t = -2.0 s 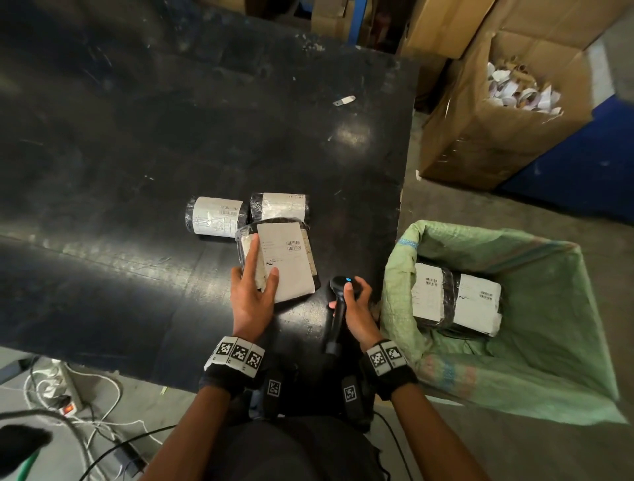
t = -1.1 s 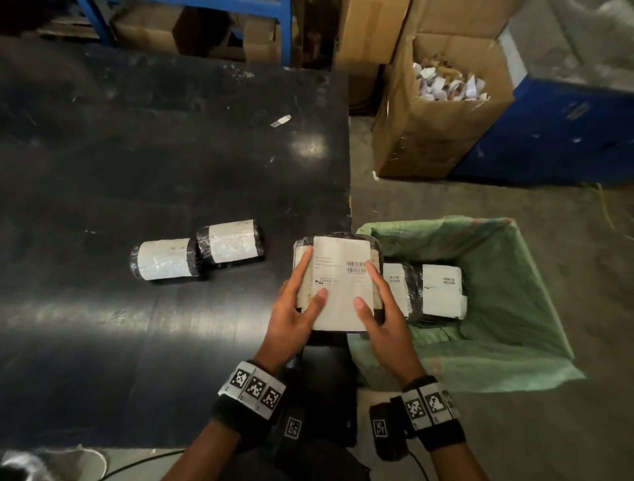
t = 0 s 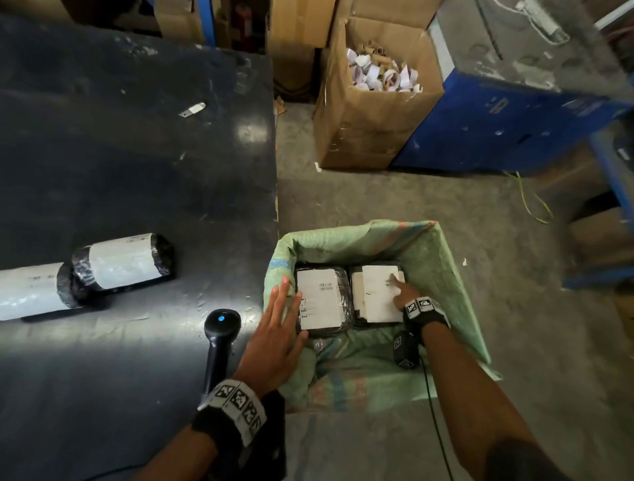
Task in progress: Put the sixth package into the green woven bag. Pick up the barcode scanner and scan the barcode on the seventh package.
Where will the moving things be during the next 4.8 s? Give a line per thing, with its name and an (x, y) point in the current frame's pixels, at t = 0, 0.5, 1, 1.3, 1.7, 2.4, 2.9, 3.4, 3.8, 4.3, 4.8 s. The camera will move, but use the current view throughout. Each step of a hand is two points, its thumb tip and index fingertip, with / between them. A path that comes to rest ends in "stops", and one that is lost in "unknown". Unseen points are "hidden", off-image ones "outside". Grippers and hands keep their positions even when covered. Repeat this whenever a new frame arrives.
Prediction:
black handheld barcode scanner: (219, 347) (219, 347) (222, 346) (212, 347) (128, 333) (108, 353) (198, 361) stops
cylindrical black package with white label: (35, 291) (35, 291) (35, 293) outside (8, 317) (27, 324) (25, 346) (91, 336) (214, 323) (335, 287) (324, 278)
left hand: (305, 329)/(298, 290) (115, 288)/(103, 261) (5, 328)/(3, 269) outside (8, 367)/outside (32, 373)/outside (24, 397)/outside (66, 386)/(45, 318) (179, 367)/(179, 289) (307, 321)/(290, 283) (308, 318)/(294, 280)
right hand: (396, 294)/(395, 272) (227, 308)/(248, 273) (201, 333)/(226, 313) (199, 327)/(211, 312) (111, 314)/(107, 289) (84, 335)/(88, 306) (182, 333)/(201, 321) (145, 372)/(174, 289) (240, 360)/(249, 288) (359, 307)/(353, 267) (341, 293)/(348, 251)

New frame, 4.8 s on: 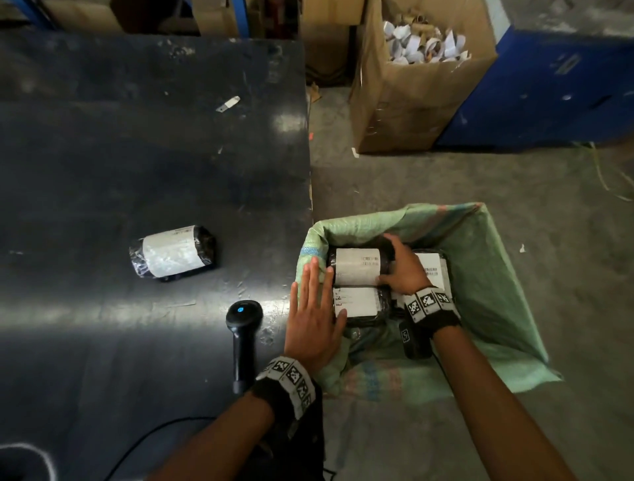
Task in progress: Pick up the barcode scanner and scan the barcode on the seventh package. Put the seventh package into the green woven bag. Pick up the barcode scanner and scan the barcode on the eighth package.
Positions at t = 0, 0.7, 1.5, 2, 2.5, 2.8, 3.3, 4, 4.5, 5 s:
black handheld barcode scanner: (243, 340) (243, 340) (232, 319) (197, 335) (223, 348) (235, 342) (238, 327) stops
cylindrical black package with white label: (172, 252) (171, 251) (164, 272) (160, 283) (148, 293) (134, 307) (147, 317) (368, 319) (430, 262) (424, 260)
left hand: (342, 307)/(326, 268) (156, 274)/(134, 226) (165, 305)/(130, 270) (159, 319)/(123, 281) (150, 329)/(112, 293) (134, 342)/(96, 306) (136, 351)/(112, 303) (309, 321)/(307, 274) (334, 324)/(324, 275) (337, 325)/(323, 278)
right hand: (377, 282)/(384, 238) (233, 321)/(261, 300) (230, 296)/(229, 278) (195, 314)/(204, 284) (213, 319)/(221, 305) (227, 311)/(243, 302) (209, 347)/(235, 285) (382, 361)/(387, 294) (450, 277)/(446, 241) (442, 273)/(438, 235)

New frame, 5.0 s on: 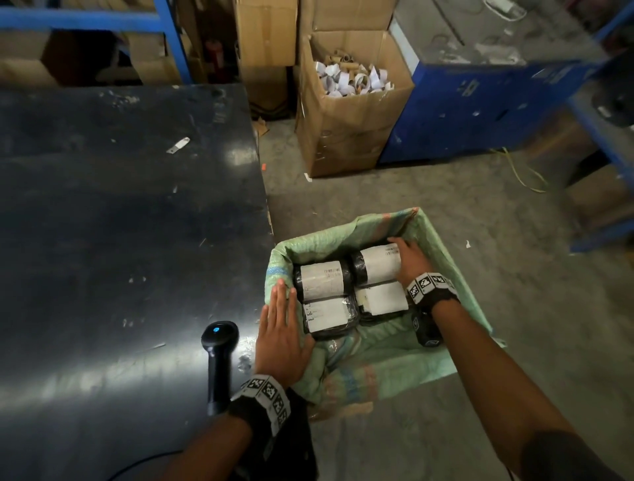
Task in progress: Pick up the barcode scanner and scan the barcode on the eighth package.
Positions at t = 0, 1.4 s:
cylindrical black package with white label: (379, 264) (328, 266)
left hand: (310, 336)/(291, 295) (104, 405)/(94, 375)
right hand: (397, 273)/(388, 240) (213, 334)/(226, 320)

